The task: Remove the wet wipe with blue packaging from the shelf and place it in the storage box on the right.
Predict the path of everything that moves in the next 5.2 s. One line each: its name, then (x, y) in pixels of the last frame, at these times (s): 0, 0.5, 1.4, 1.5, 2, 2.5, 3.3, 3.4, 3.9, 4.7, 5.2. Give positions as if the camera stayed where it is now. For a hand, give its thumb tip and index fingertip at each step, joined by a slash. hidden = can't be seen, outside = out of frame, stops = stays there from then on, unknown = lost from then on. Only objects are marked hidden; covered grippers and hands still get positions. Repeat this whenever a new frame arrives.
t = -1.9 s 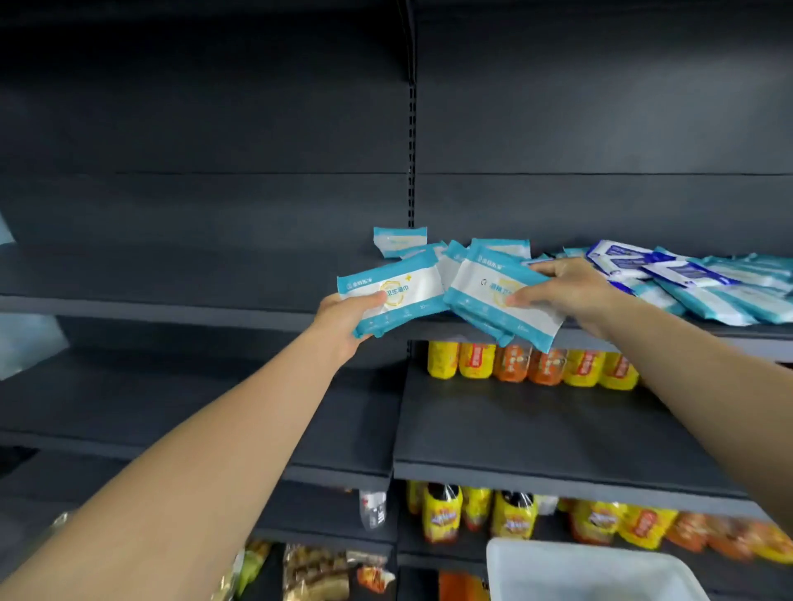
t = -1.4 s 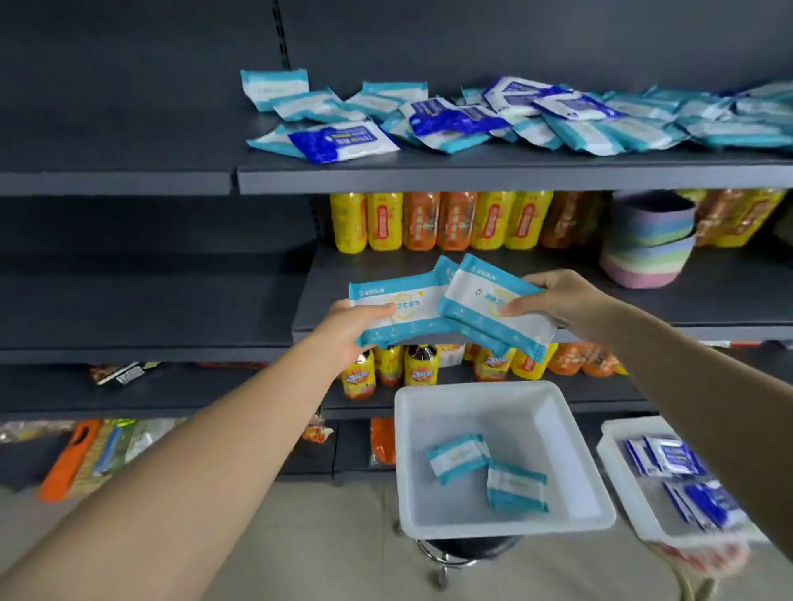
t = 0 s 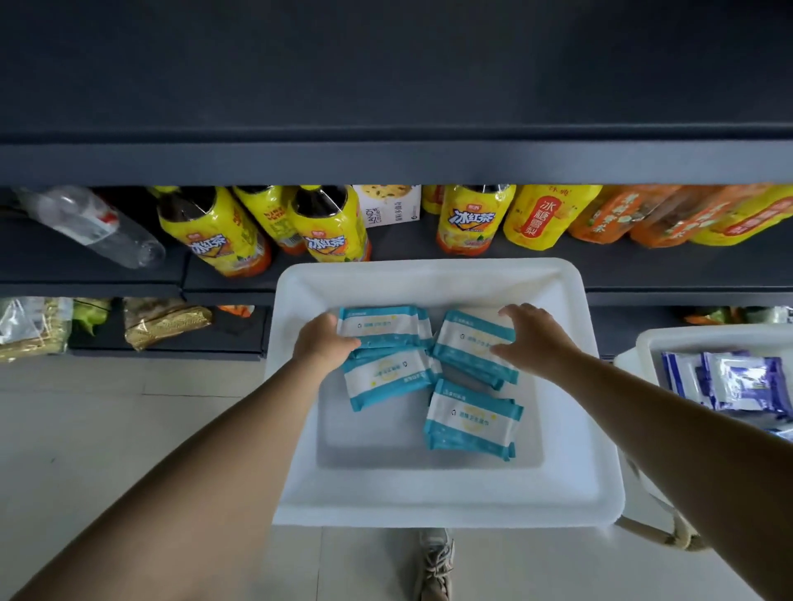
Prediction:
teal wet wipe pack: hidden hidden hidden hidden hidden hidden hidden hidden hidden (258, 461) (379, 426)
teal wet wipe pack: hidden hidden hidden hidden hidden hidden hidden hidden hidden (586, 577) (484, 448)
left hand: (358, 336)/(338, 325) (121, 342)/(119, 284) unknown
right hand: (494, 346)/(503, 312) (277, 322)/(296, 225) unknown

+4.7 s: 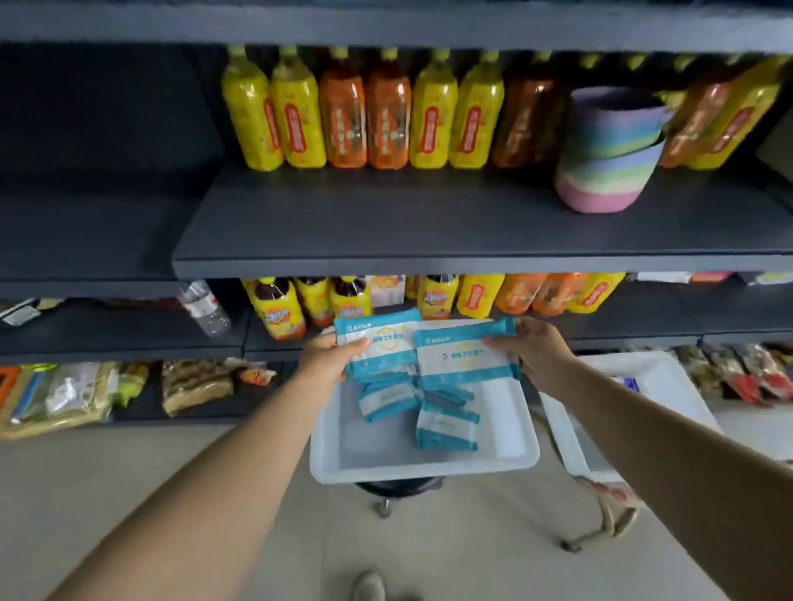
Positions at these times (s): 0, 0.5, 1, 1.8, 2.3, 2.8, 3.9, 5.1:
teal wet wipe pack: (380, 342) (389, 426) (389, 438) stops
teal wet wipe pack: (466, 353) (456, 430) (452, 437) stops
teal wet wipe pack: outside outside outside outside outside outside outside (450, 241)
blue alcohol wipe pack: outside outside outside outside outside outside outside (621, 264)
left hand: (366, 339)/(363, 332) (378, 425)/(376, 422) (378, 437)/(370, 432) (273, 279)/(260, 255) outside outside outside (424, 254)/(418, 237)
right hand: (481, 342)/(488, 335) (465, 424)/(476, 419) (469, 427)/(473, 418) (376, 257)/(377, 211) outside outside outside (615, 248)/(608, 234)

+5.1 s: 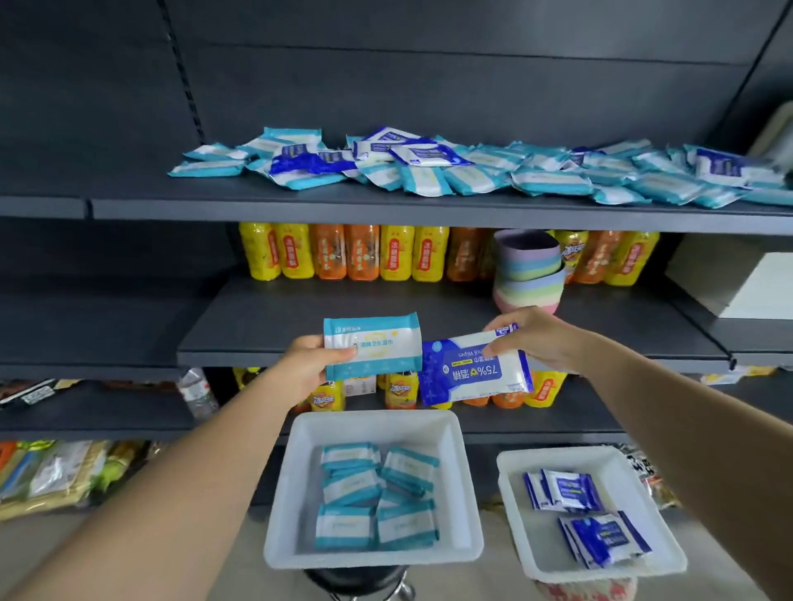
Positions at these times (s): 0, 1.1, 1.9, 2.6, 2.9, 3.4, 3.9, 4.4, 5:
teal wet wipe pack: (373, 346) (417, 476) (422, 494) stops
blue alcohol wipe pack: (476, 367) (560, 463) (593, 470) (604, 482) (596, 499) (595, 512) (587, 509) stops
left hand: (352, 355)/(352, 342) (411, 481)/(407, 472) (467, 466)/(447, 450) (582, 473)/(568, 462) (578, 488)/(562, 482) (576, 500)/(560, 491) (531, 470)/(514, 445) (373, 412)/(368, 372) (159, 175)/(151, 138)
right hand: (480, 355)/(478, 344) (572, 458)/(572, 454) (602, 460)/(591, 458) (615, 472)/(612, 469) (607, 484)/(606, 483) (606, 501)/(604, 484) (574, 464)/(565, 432) (423, 389)/(420, 346) (237, 169)/(245, 127)

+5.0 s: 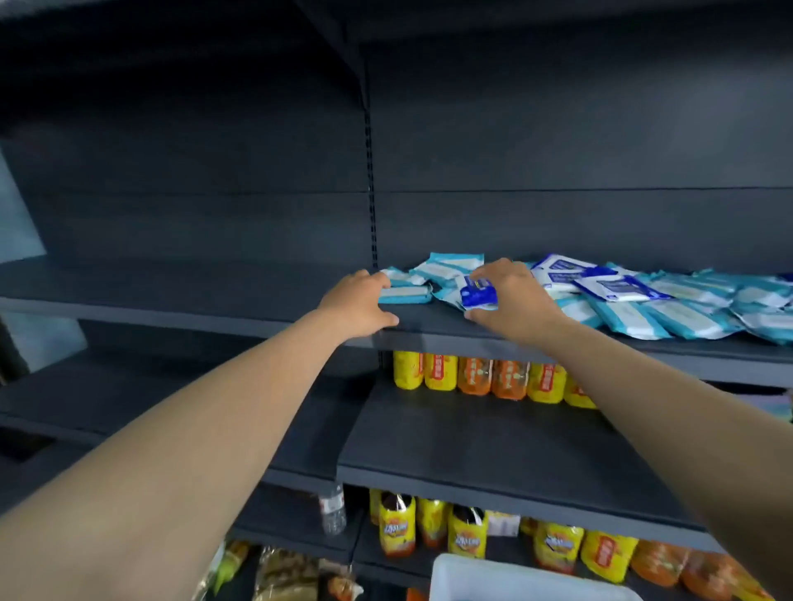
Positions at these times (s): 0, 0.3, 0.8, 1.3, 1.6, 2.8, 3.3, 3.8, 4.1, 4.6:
teal wet wipe pack: (404, 294) (404, 294) (405, 300) (403, 278) (402, 278) (381, 252) (388, 369) (489, 542) outside outside
teal wet wipe pack: (441, 271) (441, 271) (441, 271) (446, 265) (454, 268) (441, 222) (482, 335) (592, 542) outside outside
left hand: (399, 318)/(390, 284) (386, 285)/(377, 266) (396, 297)/(394, 292) (399, 269)/(392, 266) (399, 270)/(393, 269) (374, 238)/(362, 235) (372, 342)/(356, 339) (473, 515)/(460, 509) (497, 588)/(488, 586) outside
right hand: (468, 314)/(473, 276) (443, 271)/(448, 248) (446, 271)/(457, 258) (450, 268)/(464, 266) (458, 262)/(471, 259) (453, 217)/(462, 209) (499, 327)/(505, 317) (617, 539)/(619, 530) outside outside

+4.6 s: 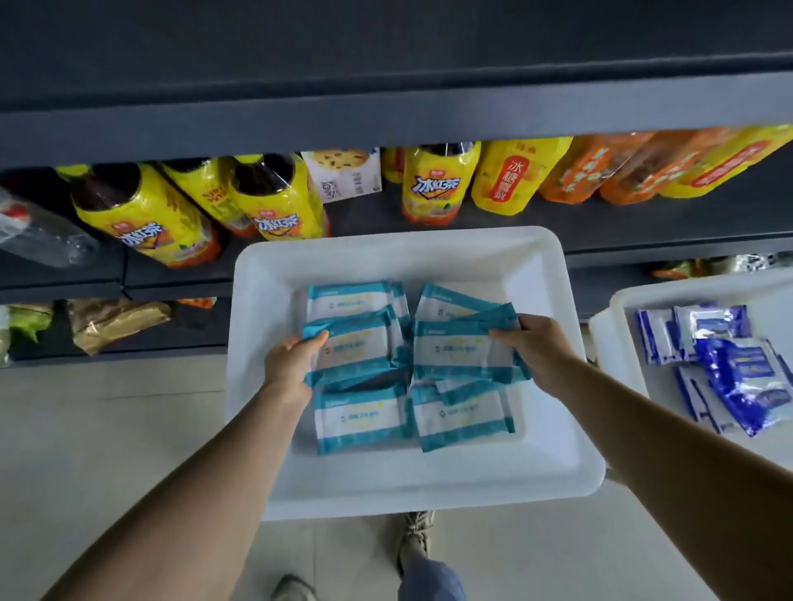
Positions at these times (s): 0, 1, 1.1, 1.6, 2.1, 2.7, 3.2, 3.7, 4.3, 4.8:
teal wet wipe pack: (352, 347) (348, 308) stops
teal wet wipe pack: (466, 348) (455, 319) stops
left hand: (330, 335)/(324, 337) (328, 310)/(300, 296) (318, 325)/(297, 295) unknown
right hand: (488, 336)/(487, 333) (468, 316)/(485, 274) (458, 318)/(476, 269) unknown

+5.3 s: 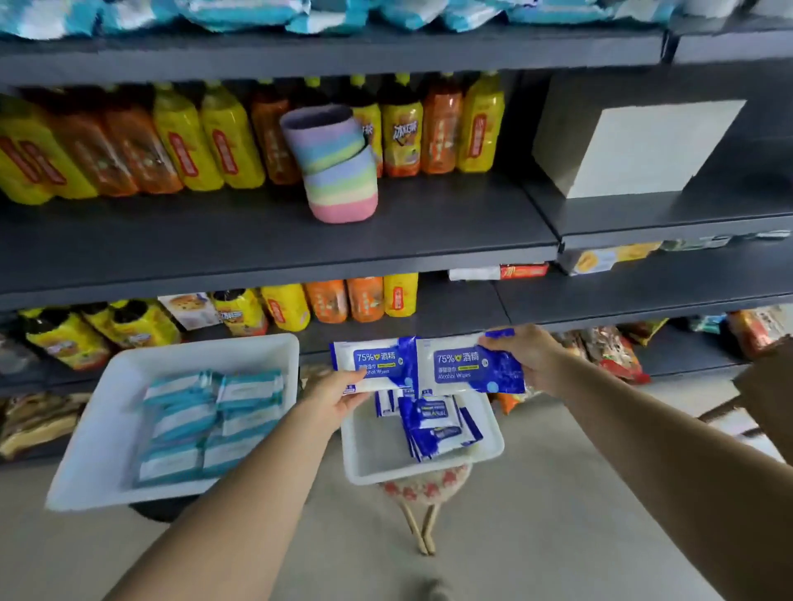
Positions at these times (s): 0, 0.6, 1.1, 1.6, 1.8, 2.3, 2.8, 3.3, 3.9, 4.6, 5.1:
blue alcohol wipe pack: (374, 366) (412, 382) (418, 386) (414, 389) (414, 389) (414, 389) hidden hidden hidden hidden hidden
blue alcohol wipe pack: (470, 364) (453, 432) (443, 435) (433, 425) (433, 425) (433, 425) hidden hidden hidden hidden hidden
left hand: (367, 378)/(361, 370) (407, 387)/(394, 385) (411, 391)/(396, 395) (351, 391)/(341, 370) (287, 369)/(278, 345) outside outside outside outside outside outside
right hand: (476, 343)/(482, 344) (455, 417)/(457, 414) (451, 410)/(456, 407) (419, 375)/(419, 354) (360, 350)/(359, 322) outside outside outside outside outside outside

